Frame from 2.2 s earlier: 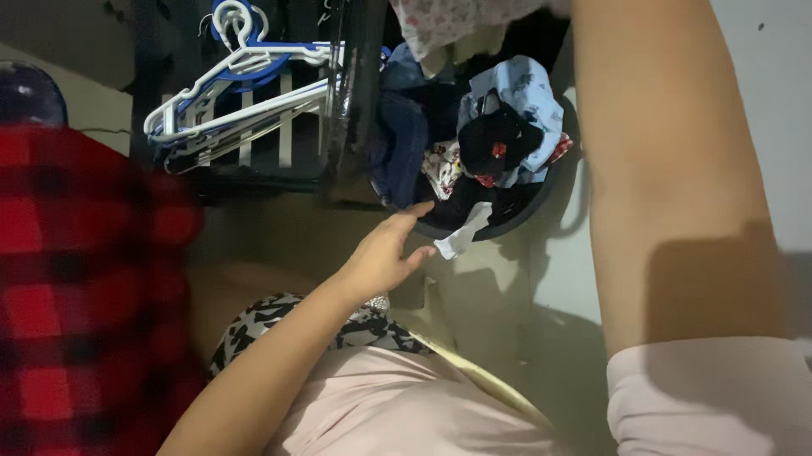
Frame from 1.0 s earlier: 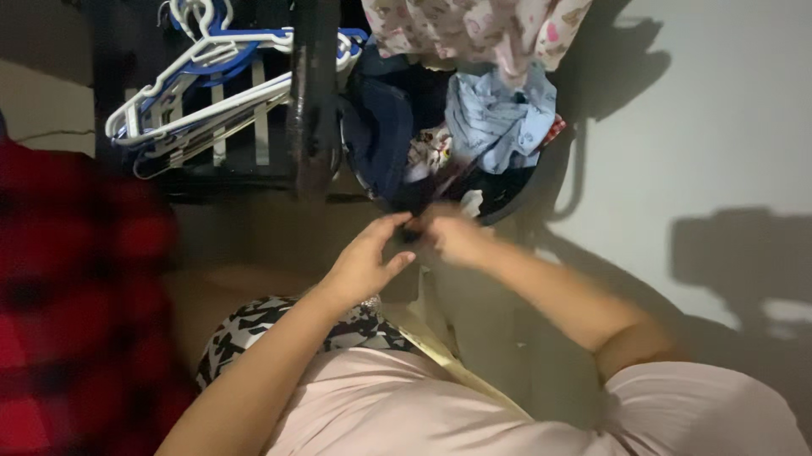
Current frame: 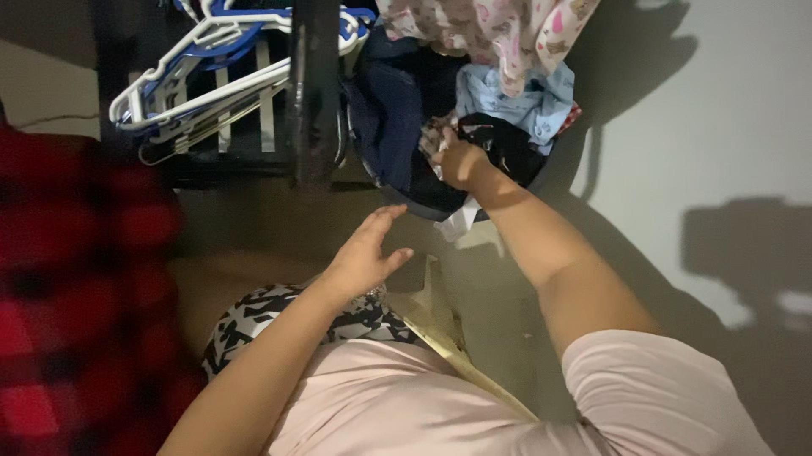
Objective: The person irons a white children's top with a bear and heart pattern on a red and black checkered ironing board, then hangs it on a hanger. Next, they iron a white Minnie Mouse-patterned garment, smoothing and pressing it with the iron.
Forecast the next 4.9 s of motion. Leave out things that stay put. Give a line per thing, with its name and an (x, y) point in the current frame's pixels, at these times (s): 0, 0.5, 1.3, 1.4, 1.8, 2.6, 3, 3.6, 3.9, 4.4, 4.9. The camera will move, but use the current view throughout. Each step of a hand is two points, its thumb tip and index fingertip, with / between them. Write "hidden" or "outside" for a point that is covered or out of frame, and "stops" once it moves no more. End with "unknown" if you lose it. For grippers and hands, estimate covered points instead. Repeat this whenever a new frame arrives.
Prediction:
white Minnie Mouse pants: (436, 139) (447, 156) (420, 219) (418, 219) (415, 221) (404, 221) (349, 244) (154, 253) (26, 412) outside outside
black garment with red print: (504, 143) (504, 143) (504, 143) (504, 143) (504, 143) (483, 147) (480, 138) hidden hidden hidden hidden
left hand: (409, 252)/(402, 204) (399, 256)/(390, 210) (394, 264)/(395, 216) (391, 255)/(396, 219) (398, 262)/(410, 231) (382, 288)/(388, 261) (319, 299)/(307, 291) outside outside outside outside
right hand: (443, 164)/(432, 156) (434, 180)/(441, 177) (401, 279)/(417, 269) (399, 281)/(416, 270) (414, 286)/(417, 273) (464, 186)/(450, 149) (434, 178)/(441, 140) (438, 218)/(442, 189) (402, 237)/(387, 225) (207, 82)/(208, 81) outside

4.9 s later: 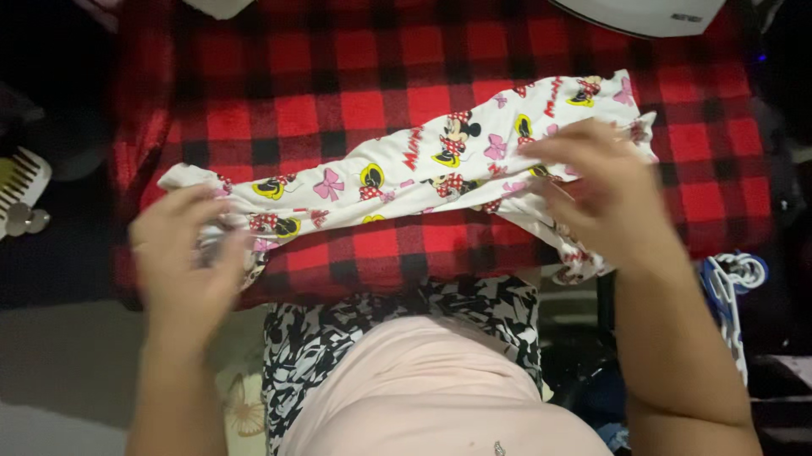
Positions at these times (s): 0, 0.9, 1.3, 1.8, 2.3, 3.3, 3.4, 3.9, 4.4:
white Minnie Mouse pants: (412, 171) (387, 233) (384, 255) (343, 183) (368, 166) (373, 220) (375, 219) (385, 224) (387, 222)
left hand: (243, 239)/(225, 213) (211, 273)/(201, 234) (104, 199)/(61, 164) (220, 183)/(175, 137) (379, 200)/(356, 163) (258, 148)/(241, 133) (251, 143)/(235, 136) (235, 141)/(236, 143) (302, 179)/(293, 154)
right hand: (539, 181)/(530, 149) (568, 226)/(589, 193) (673, 170)/(707, 139) (542, 246)/(537, 213) (573, 168)/(570, 151) (609, 174)/(616, 159) (620, 166)/(625, 157) (654, 150)/(669, 145) (631, 177)/(652, 150)

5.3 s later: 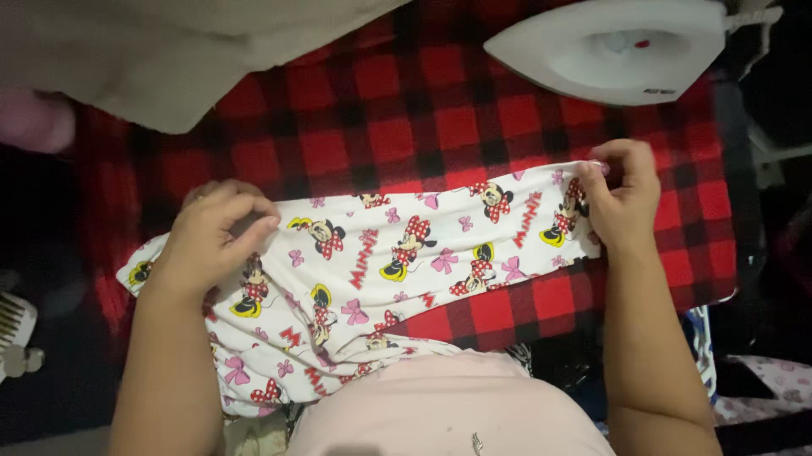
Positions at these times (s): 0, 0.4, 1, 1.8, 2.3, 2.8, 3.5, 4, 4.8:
white Minnie Mouse pants: (349, 272) (346, 266) (334, 257) (342, 259) (361, 267) (357, 260) (345, 266) (347, 234) (347, 244)
left hand: (273, 231)/(268, 217) (260, 226)/(248, 215) (237, 181)/(226, 175) (337, 328)/(340, 298) (353, 272)/(342, 263) (373, 295)/(364, 274) (292, 205)/(274, 190) (336, 277)/(329, 255) (349, 320)/(347, 278)
right hand: (586, 165)/(599, 155) (569, 198)/(590, 171) (541, 235)/(565, 190) (604, 247)/(600, 241) (589, 197)/(592, 202) (630, 199)/(614, 195) (567, 228)/(566, 167) (579, 191)/(593, 158) (576, 219)/(577, 207)

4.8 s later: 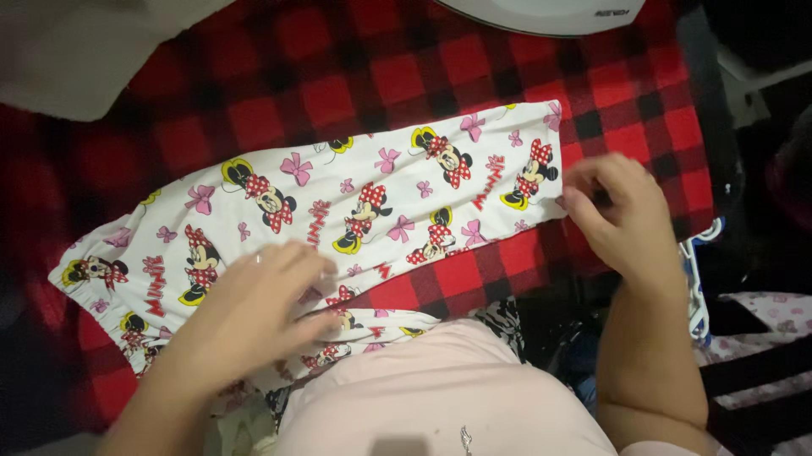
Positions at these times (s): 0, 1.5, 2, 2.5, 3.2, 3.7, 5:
white Minnie Mouse pants: (324, 234) (332, 235) (333, 233) (325, 225) (311, 237) (311, 227) (338, 201)
white clothes iron: (546, 15) (546, 15) (546, 15) (546, 15) (546, 15) (546, 15) outside
left hand: (330, 316)/(326, 271) (353, 141)/(346, 136) (353, 136)/(338, 123) (317, 147)/(309, 127) (241, 222)/(230, 192) (146, 154)/(138, 150) (342, 134)/(340, 115)
right hand: (572, 192)/(572, 179) (537, 133)/(548, 93) (557, 131)/(555, 88) (567, 144)/(574, 122) (584, 163)/(580, 154) (562, 78)/(581, 80) outside

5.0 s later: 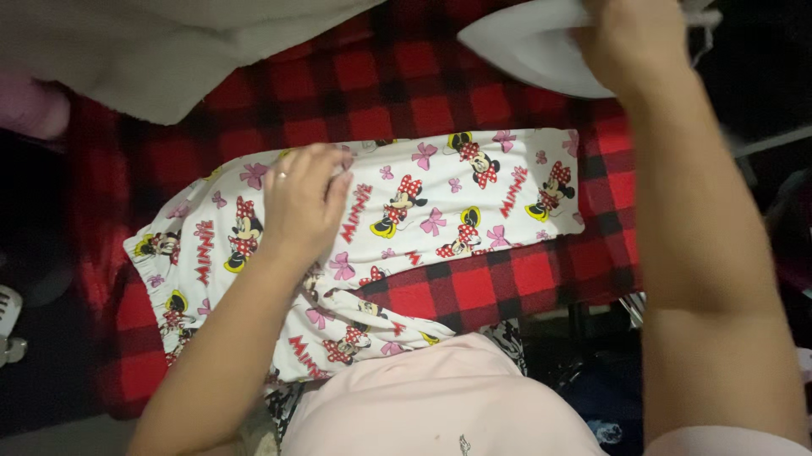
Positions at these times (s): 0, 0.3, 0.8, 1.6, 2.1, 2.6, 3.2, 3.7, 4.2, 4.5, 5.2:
white Minnie Mouse pants: (343, 241) (335, 254) (338, 258) (333, 264) (334, 265) (325, 268) (325, 268) (335, 260) (348, 264) stops
white clothes iron: (571, 46) (564, 149) (525, 216) (575, 183) (441, 222) (550, 221) (470, 244) (468, 238) (513, 208) (502, 228) (568, 195)
left hand: (348, 179)/(347, 162) (340, 164)/(342, 154) (348, 151)/(347, 146) (320, 168)/(316, 158) (308, 156)/(307, 143) (283, 143)/(283, 130) (308, 177)/(309, 170) (325, 320)/(311, 313) (315, 264)/(277, 193) (312, 265)/(260, 180) (323, 265)/(264, 183)
right hand: (581, 40)/(594, 14) (590, 155)/(597, 110) (525, 221)/(546, 190) (552, 170)/(598, 152) (428, 246)/(466, 211) (553, 245)/(579, 201) (468, 270)/(493, 230) (465, 268)/(501, 228) (490, 210)/(534, 178) (502, 245)/(531, 204) (551, 187)/(588, 146)

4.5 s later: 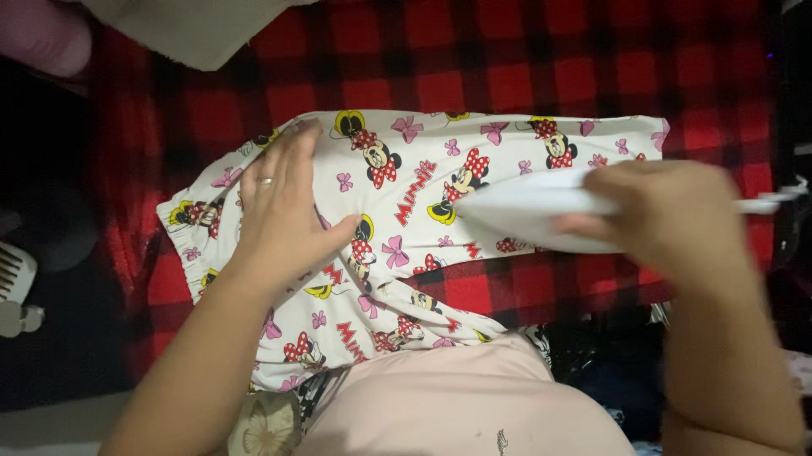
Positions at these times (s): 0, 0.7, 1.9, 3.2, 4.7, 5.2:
white clothes iron: (571, 209) (642, 183) (638, 210) (639, 184) (602, 185) (704, 173)
left hand: (352, 226)/(312, 127) (363, 227)/(314, 130) (389, 224)/(373, 144) (408, 191)/(403, 131) (421, 209)/(413, 142) (422, 219)/(421, 147)
right hand: (559, 227)/(596, 188) (619, 173)/(667, 133) (629, 230)/(649, 183) (627, 200)/(639, 151) (580, 193)/(606, 144) (677, 151)/(720, 119)

